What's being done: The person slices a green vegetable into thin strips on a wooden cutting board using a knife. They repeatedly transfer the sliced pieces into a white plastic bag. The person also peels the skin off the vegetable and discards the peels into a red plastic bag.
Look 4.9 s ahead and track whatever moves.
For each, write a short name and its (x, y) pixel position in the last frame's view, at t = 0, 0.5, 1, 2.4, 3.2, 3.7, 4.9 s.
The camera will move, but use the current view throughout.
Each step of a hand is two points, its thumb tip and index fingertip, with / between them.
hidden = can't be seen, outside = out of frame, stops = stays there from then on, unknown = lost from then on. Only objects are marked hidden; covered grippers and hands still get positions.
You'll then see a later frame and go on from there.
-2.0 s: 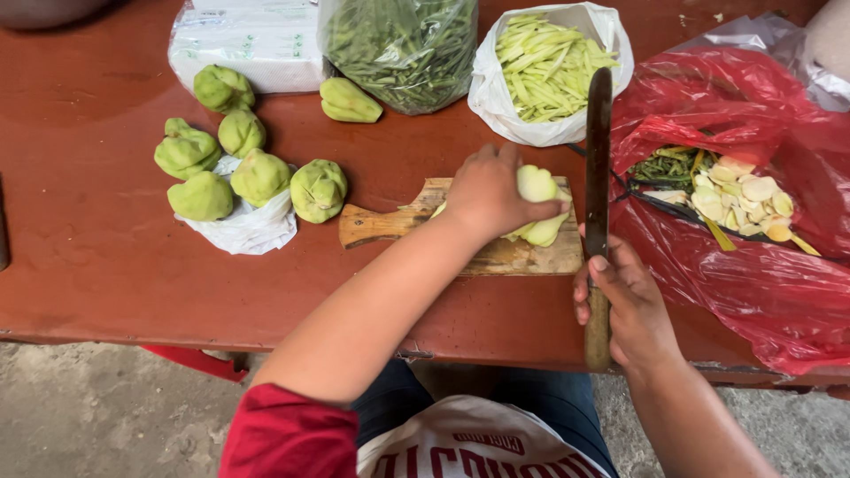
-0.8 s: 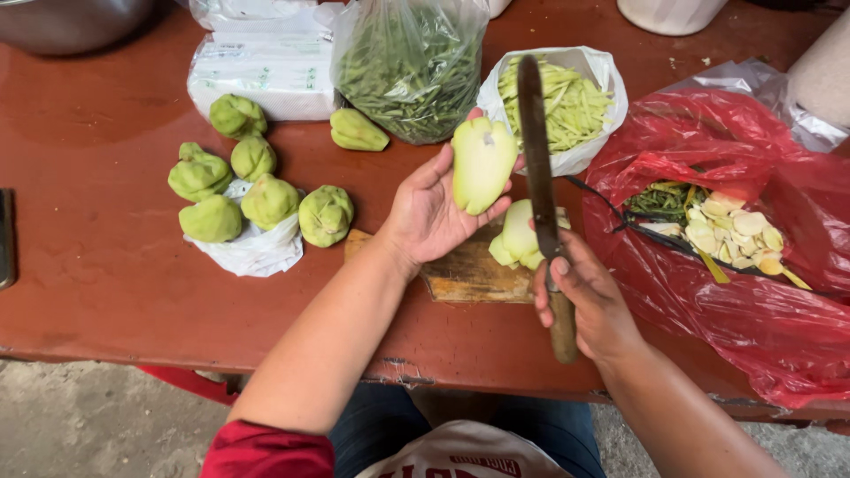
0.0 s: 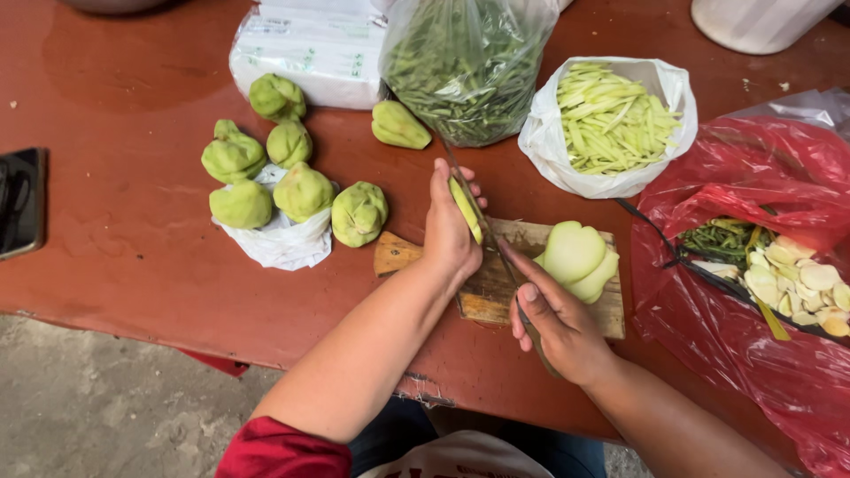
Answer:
thick chayote slice: (465, 210) (468, 217) (465, 217) (476, 236) (483, 243) (498, 256) (490, 246)
left hand: (438, 167)/(465, 179) (431, 177)/(459, 188) (427, 175)/(455, 185) (449, 198)/(466, 209) (447, 199)/(466, 215) (458, 207)/(482, 223) (459, 197)/(482, 217)

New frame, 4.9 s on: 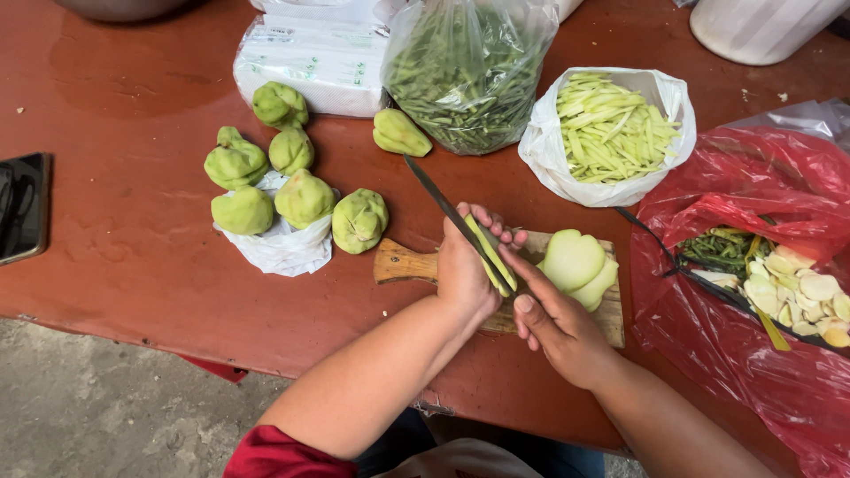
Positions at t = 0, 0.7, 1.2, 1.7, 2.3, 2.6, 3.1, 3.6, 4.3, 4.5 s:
long knife with wooden handle: (486, 255) (488, 218) (538, 196) (533, 206) (539, 212) (549, 216) (547, 209) (541, 219) stops
thick chayote slice: (490, 254) (510, 235) (550, 197) (555, 208) (560, 214) (556, 213) (574, 222) (569, 228) stops
left hand: (460, 204)/(482, 224) (460, 198)/(508, 185) (543, 234)/(548, 228) (533, 231)/(545, 225) (541, 236)/(547, 245) (535, 229)/(545, 241) (545, 247)/(559, 256) (562, 250)/(553, 269) (555, 251)/(557, 263) (557, 255)/(562, 262)
right hand: (520, 299)/(504, 255) (527, 284)/(528, 235) (556, 252)/(583, 190) (564, 265)/(584, 199) (578, 272)/(600, 207) (586, 270)/(607, 207) (588, 269)/(614, 203) (585, 277)/(614, 206) (595, 276)/(629, 205) (590, 277)/(625, 207)

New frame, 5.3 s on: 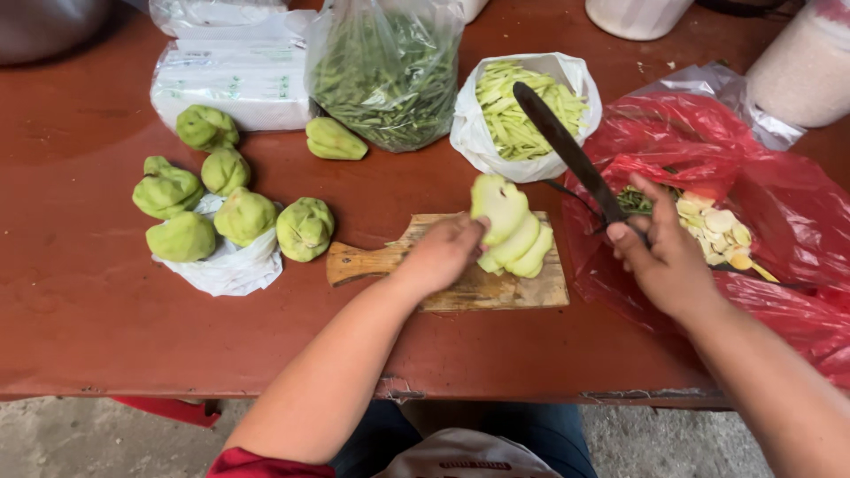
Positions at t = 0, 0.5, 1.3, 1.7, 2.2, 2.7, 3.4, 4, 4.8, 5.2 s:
long knife with wooden handle: (591, 179) (588, 223) (587, 243) (538, 283) (517, 299) (518, 295) (487, 294) (471, 301) (502, 301) (509, 308)
stack of thin chayote slices: (518, 240) (518, 240) (500, 227) (447, 223) (453, 236) (447, 247) (440, 253) (423, 263) (443, 261) (447, 267)
left hand: (485, 219)/(489, 237) (513, 239)/(475, 190) (512, 213)/(497, 187) (466, 208)/(445, 193) (468, 258)/(431, 213) (443, 302)/(435, 197) (447, 308)/(416, 213) (433, 313)/(397, 235) (454, 285)/(446, 239) (457, 289)/(448, 242)
right hand: (613, 232)/(636, 180) (611, 278)/(625, 232) (602, 286)/(604, 250) (550, 321)/(542, 273) (535, 322)/(523, 290) (530, 330)/(524, 306) (499, 326)/(491, 303) (483, 350)/(480, 326) (533, 343)/(523, 318) (540, 356)/(528, 323)

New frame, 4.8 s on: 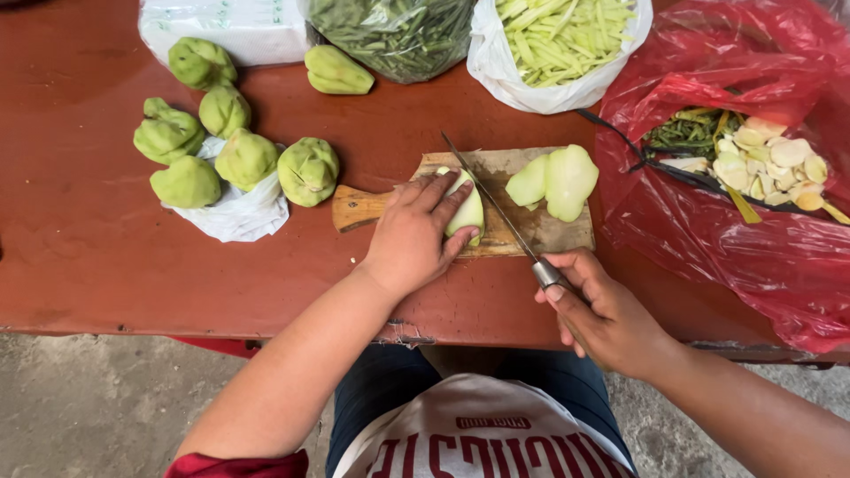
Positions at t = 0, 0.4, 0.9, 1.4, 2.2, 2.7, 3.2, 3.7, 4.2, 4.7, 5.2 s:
long knife with wooden handle: (525, 247) (532, 255) (535, 246) (532, 255) (532, 255) (540, 256) (532, 246) (535, 247) (529, 254) (530, 239) (538, 257)
left hand: (473, 231)/(466, 182) (476, 235)/(467, 185) (484, 241)/(473, 190) (483, 243)/(473, 192) (484, 242)/(472, 196) stops
right hand: (556, 291)/(548, 265) (563, 304)/(552, 271) (567, 292)/(554, 264) (560, 302)/(548, 276) (558, 298)/(547, 275) (577, 298)/(563, 276) (561, 281)/(551, 269) (571, 290)/(556, 263) (552, 292)/(543, 274) (562, 281)/(551, 257) (574, 301)/(562, 281)

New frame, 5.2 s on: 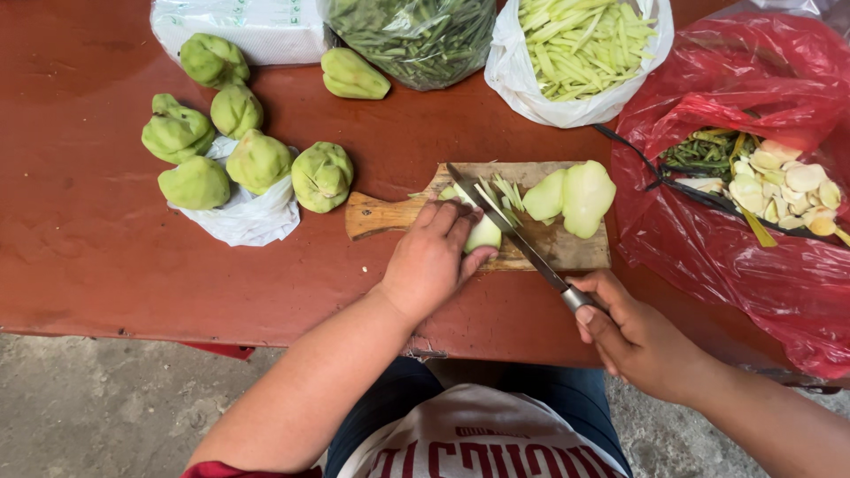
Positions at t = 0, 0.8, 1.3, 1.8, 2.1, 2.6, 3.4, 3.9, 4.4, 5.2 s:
long knife with wooden handle: (545, 268) (538, 262) (534, 262) (516, 246) (538, 241) (536, 245) (528, 266) (534, 255) (532, 266) (520, 259)
right hand: (581, 315)/(568, 293) (566, 299)/(558, 286) (567, 303)/(553, 286) (540, 279)/(534, 270) (563, 285)/(557, 267) (561, 285)/(554, 275) (556, 301)/(548, 283) (559, 293)/(553, 275) (567, 308)/(552, 290) (543, 294)/(538, 285)

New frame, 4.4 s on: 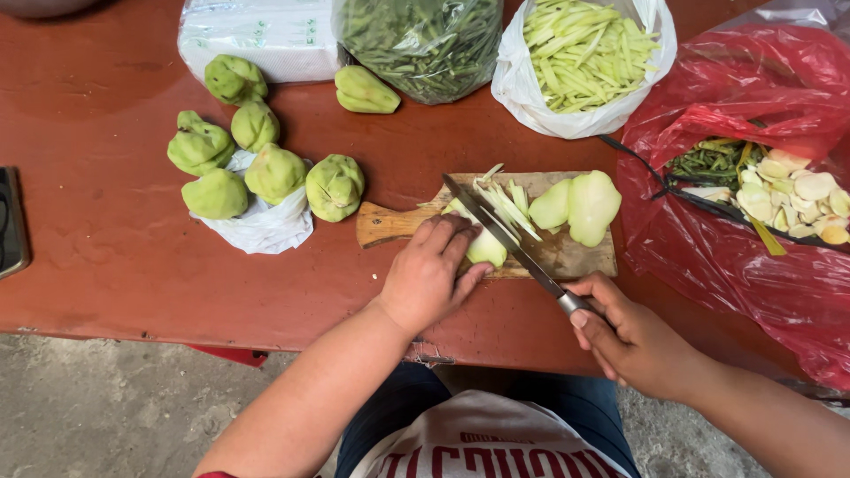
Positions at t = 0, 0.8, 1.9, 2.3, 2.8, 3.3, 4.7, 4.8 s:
long knife with wooden handle: (541, 275) (528, 268) (518, 259) (536, 259) (533, 278) (519, 259) (531, 280) (532, 280)
left hand: (485, 267)/(476, 225) (487, 268)/(478, 227) (487, 268)/(478, 229) (483, 268)/(474, 234) (483, 270)/(466, 237) stops
right hand: (576, 318)/(561, 299) (552, 303)/(548, 294) (541, 295)/(534, 285) (564, 300)/(557, 280) (567, 322)/(558, 300) (548, 289)/(540, 284) (565, 321)/(553, 302) (563, 323)/(554, 305)

